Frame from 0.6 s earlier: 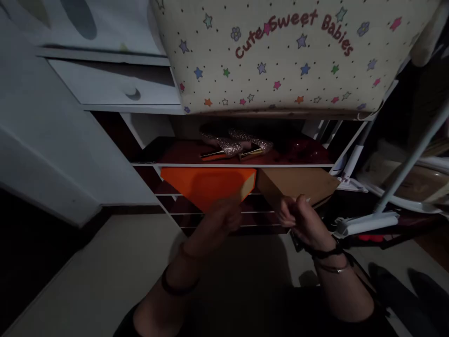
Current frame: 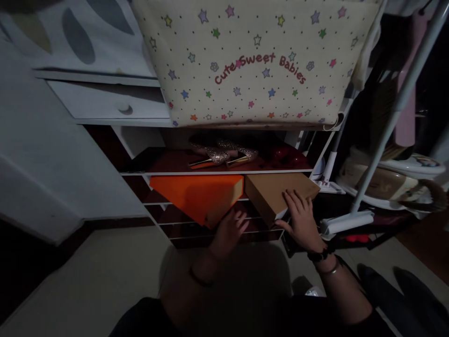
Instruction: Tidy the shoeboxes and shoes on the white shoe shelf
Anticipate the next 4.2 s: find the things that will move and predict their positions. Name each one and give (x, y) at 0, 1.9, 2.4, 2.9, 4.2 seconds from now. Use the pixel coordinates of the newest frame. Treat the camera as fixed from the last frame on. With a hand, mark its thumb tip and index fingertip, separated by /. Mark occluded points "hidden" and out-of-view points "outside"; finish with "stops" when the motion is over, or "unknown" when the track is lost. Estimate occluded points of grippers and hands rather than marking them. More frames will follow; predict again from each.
brown UGG shoebox: (279, 194) (279, 246) (275, 230) (261, 204) (269, 196)
left hand: (232, 213)/(236, 211) (243, 246)/(239, 226) unknown
right hand: (275, 219)/(283, 193) (324, 283)/(311, 266) (312, 268)/(306, 253) unknown

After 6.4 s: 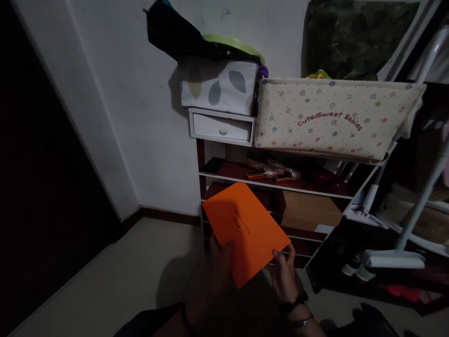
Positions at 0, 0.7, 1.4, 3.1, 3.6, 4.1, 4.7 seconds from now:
orange shoebox: (245, 231) (253, 208) (255, 203) (260, 199) stops
glittery gold high heel: (265, 171) (265, 171) (265, 171) (271, 172) (266, 169) (245, 163) (255, 166)
glittery gold high heel: (286, 172) (286, 172) (286, 172) (289, 172) (283, 171) (270, 166) (273, 168)
right hand: (276, 249)/(285, 242) (261, 238)/(276, 225) (260, 232)/(275, 216) (287, 173)/(293, 173) (281, 169)/(290, 166) (265, 168)/(271, 159) (269, 176)/(277, 163)

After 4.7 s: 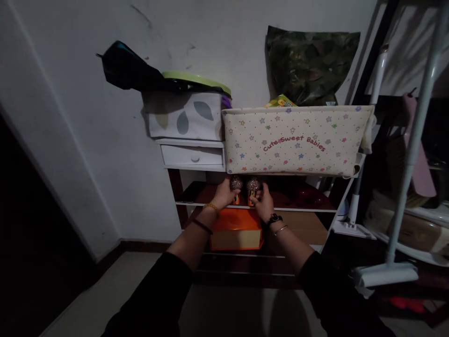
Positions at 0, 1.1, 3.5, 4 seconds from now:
dark red shoe: (300, 197) (300, 197) (278, 189) (280, 190)
dark red shoe: (318, 199) (318, 199) (295, 190) (295, 190)
left hand: (238, 191)/(234, 176) (240, 194)/(232, 176) (280, 199)/(272, 180) (282, 220)/(274, 200)
right hand: (250, 198)/(258, 183) (257, 201)/(266, 183) (289, 199)/(295, 185) (299, 217)/(306, 204)

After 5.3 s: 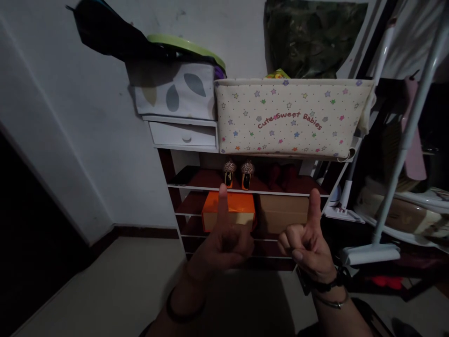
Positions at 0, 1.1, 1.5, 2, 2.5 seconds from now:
orange shoebox: (229, 212) (229, 212) (229, 212) (229, 212) (220, 209)
right hand: (297, 253)/(312, 193) (260, 269)/(252, 267) (269, 243)/(262, 231) (288, 229)/(288, 210) (284, 230)/(287, 211)

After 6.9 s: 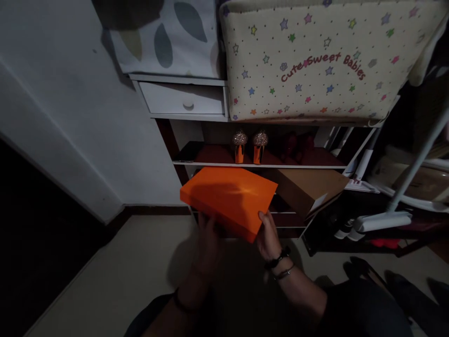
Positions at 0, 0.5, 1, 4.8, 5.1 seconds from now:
orange shoebox: (230, 199) (227, 184) stops
dark red shoe: (289, 146) (297, 147) (305, 149) (317, 149) (317, 149)
dark red shoe: (305, 147) (305, 147) (319, 150) (332, 152) (332, 152)
left hand: (217, 213)/(210, 204) (211, 206)/(209, 197) (208, 205)/(207, 199) (280, 254)/(280, 245) unknown
right hand: (259, 211)/(260, 200) (282, 164)/(280, 143) (307, 159)/(324, 138) (270, 255)/(266, 260) (269, 239)/(279, 249)

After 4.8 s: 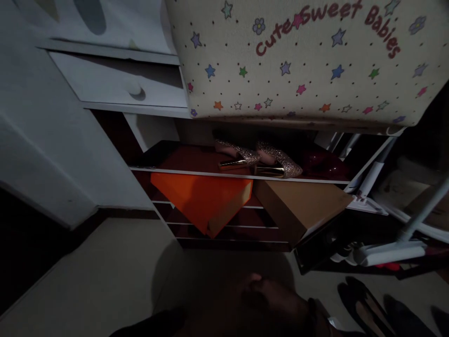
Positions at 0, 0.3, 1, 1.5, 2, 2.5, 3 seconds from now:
right hand: (248, 297)/(243, 301) (249, 274)/(260, 288) (348, 239)/(319, 268) (334, 232)/(307, 264) (335, 231)/(310, 265) (334, 229)/(307, 245) (322, 217)/(319, 204)

